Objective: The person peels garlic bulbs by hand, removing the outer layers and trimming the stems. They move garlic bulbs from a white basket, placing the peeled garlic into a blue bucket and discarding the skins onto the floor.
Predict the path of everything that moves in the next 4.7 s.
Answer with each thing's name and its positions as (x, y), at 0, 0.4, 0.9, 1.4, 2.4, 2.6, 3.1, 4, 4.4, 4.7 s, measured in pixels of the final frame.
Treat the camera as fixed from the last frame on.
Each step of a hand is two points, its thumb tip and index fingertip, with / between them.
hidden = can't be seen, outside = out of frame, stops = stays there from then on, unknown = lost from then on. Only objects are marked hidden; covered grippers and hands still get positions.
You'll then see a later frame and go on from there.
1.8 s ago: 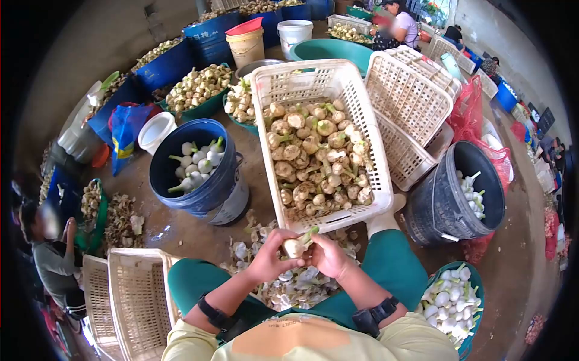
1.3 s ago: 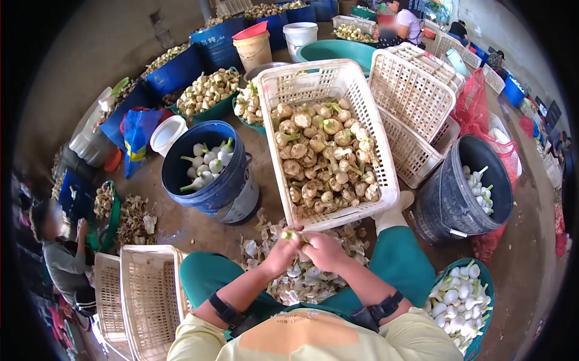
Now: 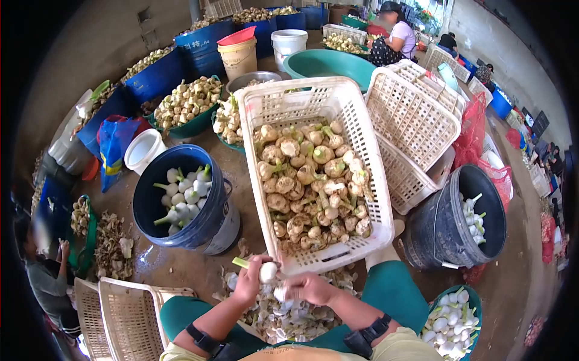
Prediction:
garlic bulb with green stem: (267, 272) (180, 183) hidden hidden hidden hidden hidden hidden hidden hidden
garlic bulb with short stem: hidden (338, 196) (289, 276) (274, 307) (283, 310) (280, 307) (282, 295) (478, 215) hidden hidden
garlic bulb with long pale stem: hidden hidden hidden hidden hidden hidden hidden hidden (308, 232) (290, 283)
left hand: (257, 256)/(273, 259) (176, 200)/(197, 191) (289, 287)/(293, 273) (262, 293)/(278, 292) (282, 319)/(279, 295) (279, 313)/(286, 294) (282, 311)/(278, 272) (279, 267)/(281, 268) (292, 277)/(282, 255) (299, 294)/(289, 274)
right hand: (284, 295)/(280, 295) (339, 189)/(343, 184) (303, 272)/(300, 264) (293, 305)/(289, 298) (300, 304)/(303, 298) (299, 297)/(301, 296) (302, 304)/(300, 289) (381, 199)/(375, 193) (324, 237)/(324, 236) (299, 274)/(298, 266)

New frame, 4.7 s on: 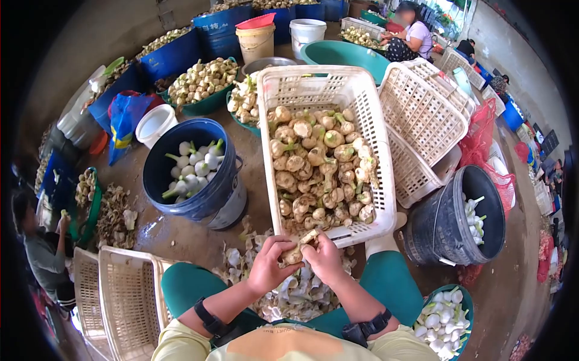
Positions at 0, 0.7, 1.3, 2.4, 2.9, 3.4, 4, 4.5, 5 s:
garlic bulb with long pale stem: (293, 255) (285, 268) (298, 284) (291, 270) (295, 278) (291, 272) (294, 277) (342, 223) hidden
left hand: (301, 267)/(293, 245) (291, 274)/(289, 262) (298, 293)/(300, 278) (291, 281)/(284, 258) (289, 287)/(291, 254) (287, 281)/(288, 263) (288, 285)/(290, 258) (289, 260)/(282, 239) (291, 261)/(288, 243)
right hand: (302, 247)/(303, 239) (300, 272)/(296, 260) (312, 284)/(302, 277) (306, 270)/(307, 264) (313, 276)/(311, 269) (315, 268)/(313, 264) (310, 272)/(309, 265) (338, 230)/(341, 210) (327, 181)/(333, 181)

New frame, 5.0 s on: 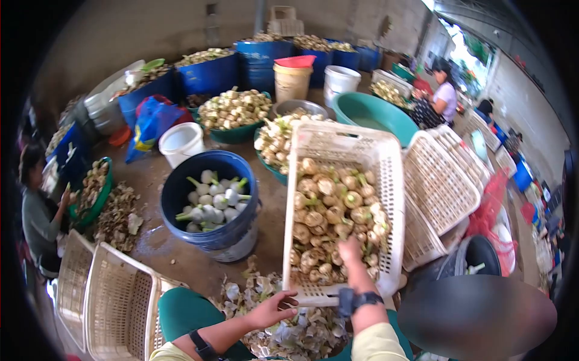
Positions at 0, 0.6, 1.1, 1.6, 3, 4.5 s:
large garlic bulb with stem: hidden (288, 328) (285, 331) (290, 332) (281, 314) hidden
left hand: (296, 312)/(295, 294) (288, 339)/(294, 326) (295, 349)/(294, 323) (296, 332)/(299, 316) (274, 294)/(285, 301) (301, 315)/(299, 285)
right hand: (340, 240)/(345, 240) (305, 322)/(303, 314) (309, 333)/(302, 323) (311, 327)/(304, 322) (301, 327)/(305, 311) (306, 294)/(308, 287)

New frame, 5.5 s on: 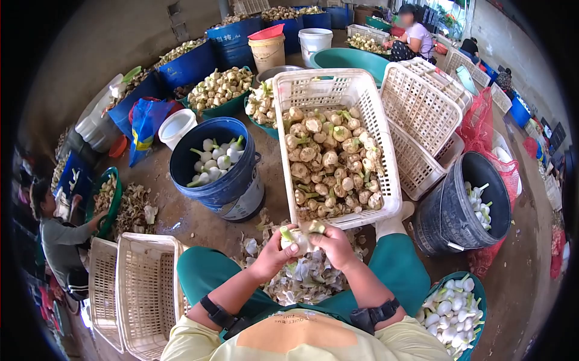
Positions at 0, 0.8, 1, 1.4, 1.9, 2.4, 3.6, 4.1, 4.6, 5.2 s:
garlic bulb with thick green stem: (294, 242) (294, 247) (292, 247) (291, 243) (289, 236) (294, 231) (295, 216) (295, 216) (356, 192) hidden
left hand: (298, 246)/(292, 226) (293, 256)/(294, 229) (290, 246)/(298, 234) (294, 242)/(297, 236) (287, 229)/(299, 231) (301, 246)/(298, 213) (299, 231)/(295, 202) (302, 227)/(294, 205) (287, 215)/(290, 212) (290, 222)/(291, 218)
right hand: (308, 239)/(303, 234) (311, 242)/(313, 238) (310, 234)/(313, 232) (314, 240)/(311, 236) (312, 240)/(311, 231) (328, 242)/(324, 236) (304, 218)/(302, 210) (324, 217)/(321, 207) (368, 187)/(353, 188) (345, 183)/(345, 175)

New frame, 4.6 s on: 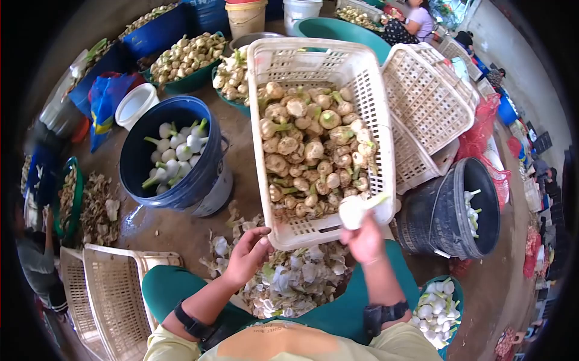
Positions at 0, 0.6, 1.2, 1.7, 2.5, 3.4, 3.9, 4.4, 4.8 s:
garlic bulb with green stem: hidden hidden (288, 261) (287, 280) (293, 282) (357, 207) hidden hidden hidden
garlic bulb with green stem: hidden hidden hidden hidden hidden hidden hidden (277, 260) (287, 277)
left hand: (265, 239)/(268, 231) (269, 245)/(268, 235) (293, 278)/(284, 247) (278, 282)/(280, 268) (307, 300)/(298, 276) (275, 245)/(265, 223) (280, 247)/(277, 229) (285, 270)/(275, 247) (289, 287)/(285, 265)
right hand: (371, 209)/(350, 204) (331, 181)/(332, 171) (293, 263)/(295, 239) (302, 277)/(294, 273) (316, 264)/(314, 251) (372, 205)/(355, 194) (292, 203)/(296, 190) (285, 258)/(285, 245) (304, 271)/(296, 256)

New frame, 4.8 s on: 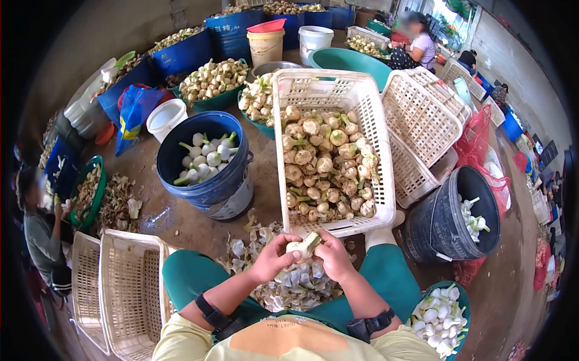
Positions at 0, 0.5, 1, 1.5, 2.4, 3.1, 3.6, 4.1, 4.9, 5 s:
garlic bulb with green stem: (299, 250) (299, 250) (300, 249) (301, 247) (301, 247) (399, 198) hidden hidden hidden hidden
small garlic bulb with stem: hidden hidden hidden hidden hidden hidden hidden (299, 246) (314, 265) (309, 264)
left hand: (301, 255)/(298, 241) (303, 254)/(300, 240) (303, 262)/(301, 235) (303, 260)/(298, 238) (298, 258)/(299, 232) (285, 248)/(291, 226) (293, 244)/(295, 236) (292, 255)/(291, 236) (313, 277)/(312, 259) (309, 274)/(307, 255)
right hand: (314, 246)/(307, 233) (312, 248)/(310, 243) (315, 252)/(314, 243) (318, 248)/(320, 243) (314, 256)/(311, 249) (411, 197)/(401, 184) (314, 214)/(314, 214) (313, 247)/(317, 237) (325, 267)/(324, 257) (323, 266)/(318, 246)

